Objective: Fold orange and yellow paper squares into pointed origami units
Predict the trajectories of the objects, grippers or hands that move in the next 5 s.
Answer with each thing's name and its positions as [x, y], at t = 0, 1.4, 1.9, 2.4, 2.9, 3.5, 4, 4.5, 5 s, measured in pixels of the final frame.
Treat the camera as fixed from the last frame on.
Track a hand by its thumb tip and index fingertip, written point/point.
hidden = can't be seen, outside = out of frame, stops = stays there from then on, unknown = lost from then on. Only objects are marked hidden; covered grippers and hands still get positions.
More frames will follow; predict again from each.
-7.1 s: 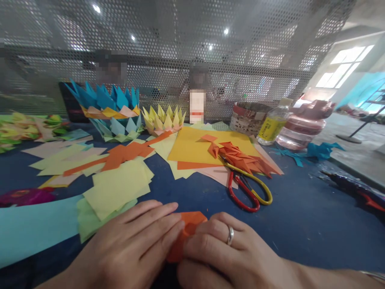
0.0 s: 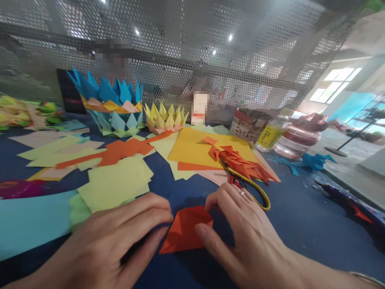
orange origami paper: [188, 230] [177, 230] [176, 230] [175, 231] [175, 228] [174, 229] [171, 229] [175, 233] [169, 228]
right hand: [201, 220]/[207, 220] [188, 247]/[189, 249] [188, 242]/[192, 250] [188, 241]/[192, 254] [191, 232]/[196, 246] [189, 231]/[198, 236] [196, 231]/[180, 235] [199, 235]/[179, 246] [191, 232]/[197, 252]

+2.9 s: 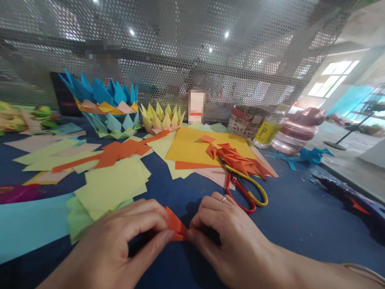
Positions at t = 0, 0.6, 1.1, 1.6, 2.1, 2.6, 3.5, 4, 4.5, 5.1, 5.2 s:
orange origami paper: [173, 226] [172, 228] [168, 228] [173, 231] [167, 227] [167, 228] [160, 259] [178, 261] [181, 266] [191, 260] [191, 260]
left hand: [168, 229]/[168, 241] [165, 222]/[162, 242] [164, 215]/[164, 217] [152, 230]/[176, 220] unknown
right hand: [189, 230]/[194, 243] [187, 228]/[197, 233] [194, 228]/[178, 233] [197, 232]/[177, 243] [189, 230]/[195, 249] [201, 227]/[203, 254] [199, 232]/[194, 232] [202, 229]/[199, 253] [194, 236]/[199, 253] [201, 237]/[199, 258] [200, 245]/[200, 262]

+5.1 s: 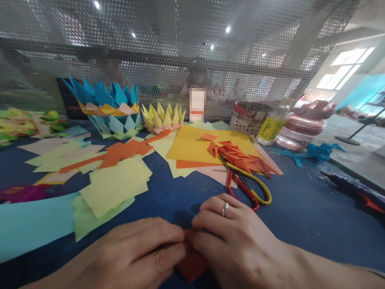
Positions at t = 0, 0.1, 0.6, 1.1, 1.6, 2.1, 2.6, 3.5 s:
orange origami paper: [191, 258] [191, 259] [187, 258] [189, 250] [185, 246] [189, 248] [190, 239] [191, 242]
left hand: [167, 249]/[187, 256] [168, 247]/[184, 256] [177, 262]/[177, 262] [175, 254]/[179, 271] [172, 251]/[171, 277] [178, 252]/[189, 275] [181, 246]/[179, 266] [182, 245]/[176, 260]
right hand: [201, 236]/[199, 257] [200, 243]/[200, 261] [185, 252]/[200, 261] [182, 263]/[201, 268] [190, 251]/[205, 270] [203, 263]/[215, 275] [205, 256]/[209, 267] [203, 253]/[211, 251]

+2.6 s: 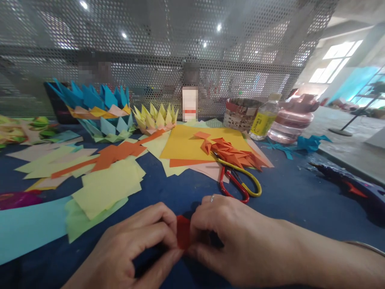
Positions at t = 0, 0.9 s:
right hand: [197, 247]/[201, 257] [195, 245]/[202, 242]

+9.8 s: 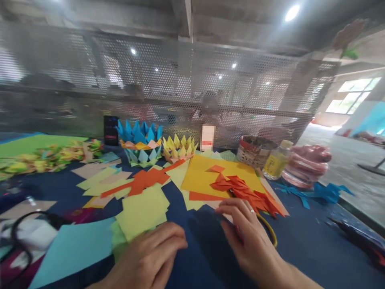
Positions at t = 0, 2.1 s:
left hand: [168, 242]/[186, 243] [157, 197]/[156, 188]
right hand: [227, 217]/[217, 213] [218, 239]/[203, 231]

